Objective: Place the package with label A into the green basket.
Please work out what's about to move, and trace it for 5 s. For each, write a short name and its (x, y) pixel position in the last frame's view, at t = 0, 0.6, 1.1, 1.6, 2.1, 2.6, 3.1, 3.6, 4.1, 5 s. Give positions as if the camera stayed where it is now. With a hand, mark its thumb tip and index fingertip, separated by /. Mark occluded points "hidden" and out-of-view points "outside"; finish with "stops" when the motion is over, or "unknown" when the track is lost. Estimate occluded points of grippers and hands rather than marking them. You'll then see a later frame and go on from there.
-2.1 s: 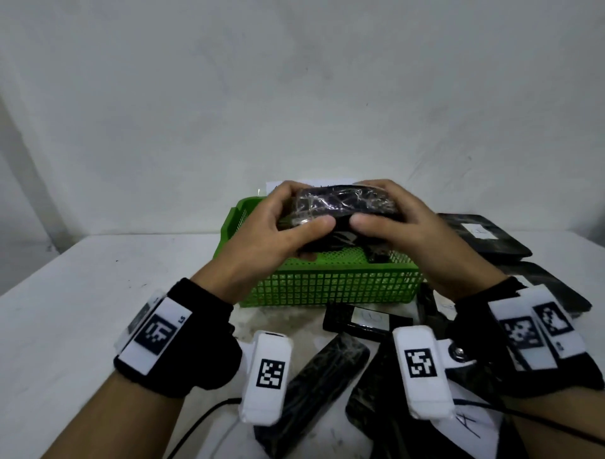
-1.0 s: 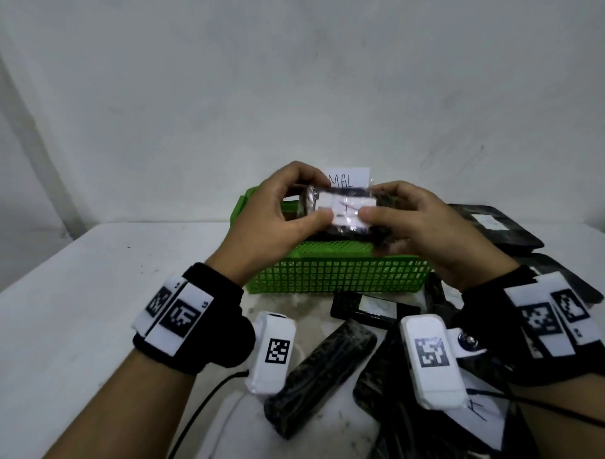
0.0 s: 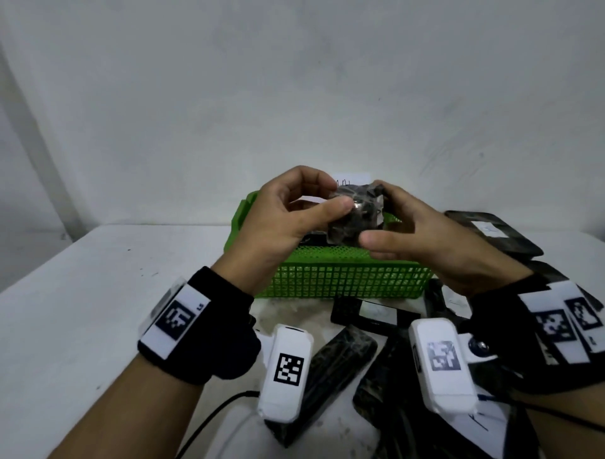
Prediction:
small black wrapped package with white A label: (356, 213) (361, 196) (371, 208) (363, 207) (374, 223) (357, 222) (368, 219) (355, 210) (347, 228) (357, 216)
left hand: (351, 203)/(335, 191) (339, 179)/(340, 197) (355, 235)/(346, 208) (354, 236)/(350, 190) (359, 247)/(366, 199) (349, 210)/(348, 214) (364, 239)/(352, 200) (348, 238)/(345, 191) (338, 199)/(334, 205) (353, 249)/(352, 193)
right hand: (361, 240)/(353, 184) (353, 228)/(376, 158) (360, 216)/(373, 173) (377, 188)/(357, 187) (368, 203)/(375, 206) (355, 224)/(361, 166) (369, 217)/(372, 193) (374, 199)/(343, 201) (347, 250)/(350, 179) (374, 190)/(343, 185)

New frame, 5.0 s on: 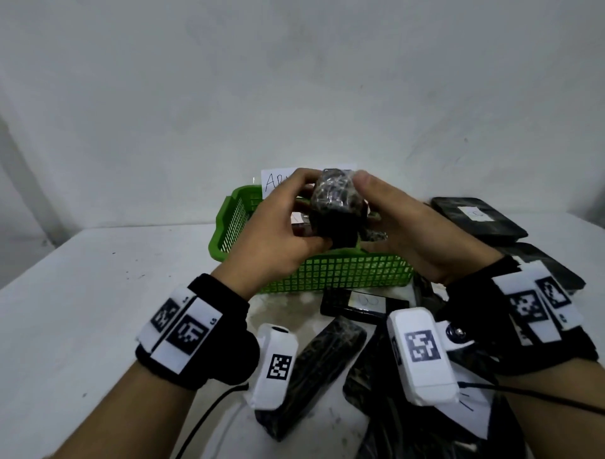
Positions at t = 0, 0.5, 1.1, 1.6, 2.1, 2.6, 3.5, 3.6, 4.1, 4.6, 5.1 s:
small black wrapped package with white A label: (337, 206) (331, 189) (320, 168) (265, 235) (258, 237) stops
long slim black package with yellow A label: (313, 375) (313, 375) (313, 375) (313, 375) (313, 375) (313, 375) (313, 375) (313, 375) (313, 375) (309, 366) (330, 203)
left hand: (337, 240)/(333, 184) (321, 218)/(307, 176) (224, 160)/(234, 152) (226, 190)/(234, 171) (219, 194)/(223, 174) (223, 184)/(230, 175) (225, 178)/(232, 182) (224, 170)/(232, 172) (310, 197)/(314, 221) (314, 394)/(313, 339) (304, 187)/(302, 183)
right hand: (352, 180)/(323, 176) (355, 168)/(336, 180) (328, 168)/(332, 170) (265, 229)/(266, 219) (260, 244)/(260, 235) (248, 233)/(261, 211) (274, 214)/(272, 206) (271, 189)/(275, 183) (322, 284)/(332, 293) (337, 273)/(333, 279) (365, 216)/(361, 213)

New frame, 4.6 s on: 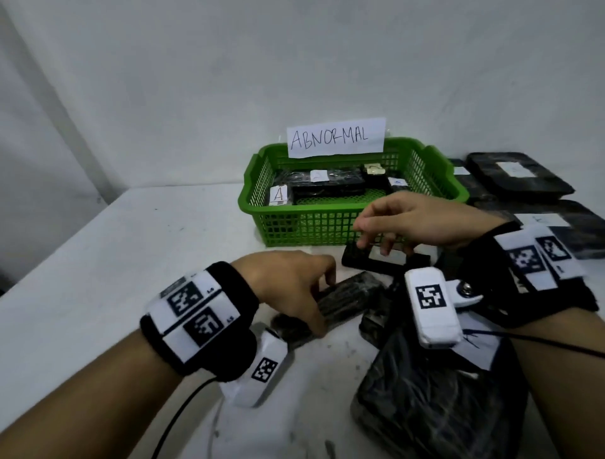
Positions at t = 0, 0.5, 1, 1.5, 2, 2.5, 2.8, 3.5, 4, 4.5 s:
long slim black package with yellow A label: (328, 307) (351, 153) (359, 153) (360, 160) (351, 160) (366, 178) (366, 165) (363, 162) (358, 164) (364, 163)
left hand: (332, 329)/(333, 284) (324, 135)/(323, 133) (347, 153)/(323, 136) (343, 156)/(321, 151) (339, 144)/(330, 137) (355, 186)/(339, 165) (342, 153)/(333, 152) (341, 169)/(327, 152) (337, 182)/(328, 167) (345, 178)/(335, 140)
right hand: (358, 224)/(354, 231) (387, 167)/(383, 164) (373, 155)/(390, 150) (369, 160)/(389, 155) (374, 156)/(376, 152) (371, 178)/(385, 155) (372, 173)/(382, 140) (369, 171)/(397, 155) (365, 186)/(383, 159) (374, 182)/(395, 137)

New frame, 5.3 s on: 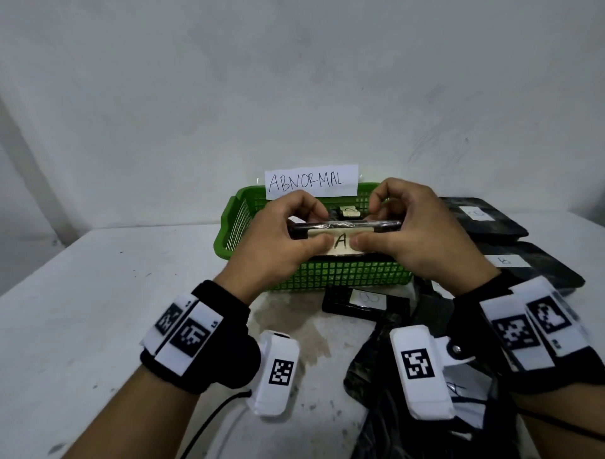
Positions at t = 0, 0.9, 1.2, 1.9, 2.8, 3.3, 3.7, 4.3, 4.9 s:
long slim black package with yellow A label: (344, 237) (331, 232) (345, 236) (357, 222) (332, 211) (330, 215) (355, 216) (347, 199) (341, 190)
left hand: (332, 238)/(327, 217) (333, 209)/(345, 214) (340, 218)/(356, 222) (361, 250)/(338, 187) (327, 232)/(318, 204) (319, 201)/(328, 208) (357, 251)/(346, 206) (335, 224)/(334, 186) (331, 224)/(327, 190)
right hand: (348, 246)/(370, 218) (354, 251)/(343, 162) (350, 263)/(342, 168) (347, 216)/(362, 166) (351, 204)/(338, 193) (338, 233)/(335, 192) (354, 204)/(367, 173) (370, 187)/(340, 173) (366, 174)/(338, 167)

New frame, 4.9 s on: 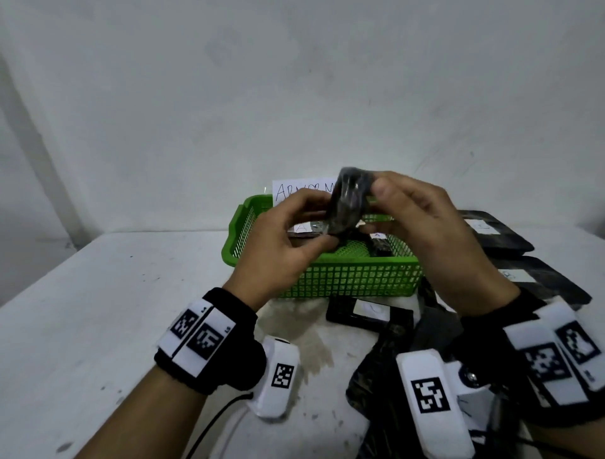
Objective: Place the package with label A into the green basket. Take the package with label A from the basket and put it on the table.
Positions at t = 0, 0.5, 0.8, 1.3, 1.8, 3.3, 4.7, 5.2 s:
long slim black package with yellow A label: (347, 203) (346, 210) (311, 218) (314, 258) (322, 249) (300, 243) (314, 247) (314, 247)
large flat black package with white A label: (465, 421) (465, 421) (465, 421) (465, 421) (465, 421) hidden (441, 430) (462, 398)
left hand: (337, 236)/(333, 203) (275, 215)/(276, 201) (253, 218)/(258, 210) (253, 242)/(258, 230) (268, 238)/(265, 266) (276, 252)/(271, 233) outside/(398, 399) (416, 412)/(391, 357)
right hand: (371, 189)/(345, 182) (357, 219)/(351, 204) (315, 206)/(301, 206) (321, 261)/(314, 256) (318, 245)/(309, 245) (307, 262)/(301, 246) (431, 358)/(438, 316) (476, 309)/(478, 312)

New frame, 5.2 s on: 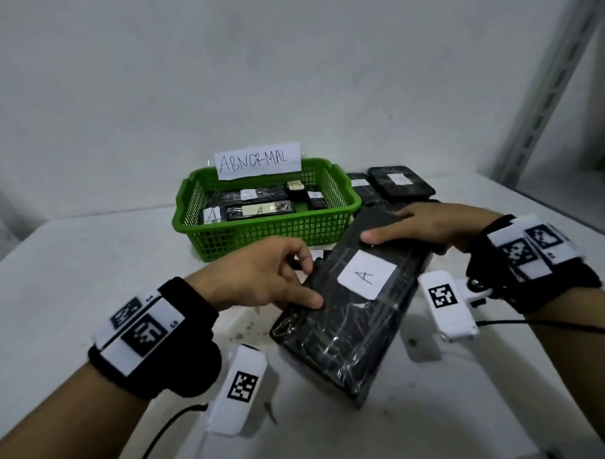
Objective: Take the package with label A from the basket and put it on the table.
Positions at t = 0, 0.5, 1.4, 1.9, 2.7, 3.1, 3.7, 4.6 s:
large flat black package with white A label: (357, 295) (264, 134) (263, 151) (257, 153) (261, 169) (263, 153) (269, 159) (262, 158)
left hand: (322, 304)/(309, 276) (215, 136)/(181, 116) (221, 156)/(206, 149) (204, 143)/(198, 143) (193, 144)/(198, 155) (219, 161)/(207, 151) (225, 168)/(212, 148) (178, 129)/(201, 144)
right hand: (362, 234)/(376, 241) (317, 123)/(318, 124) (294, 154)/(304, 134) (295, 135)/(303, 122) (285, 156)/(298, 143) (304, 156)/(310, 138) (300, 163)/(321, 125) (293, 152)/(308, 124)

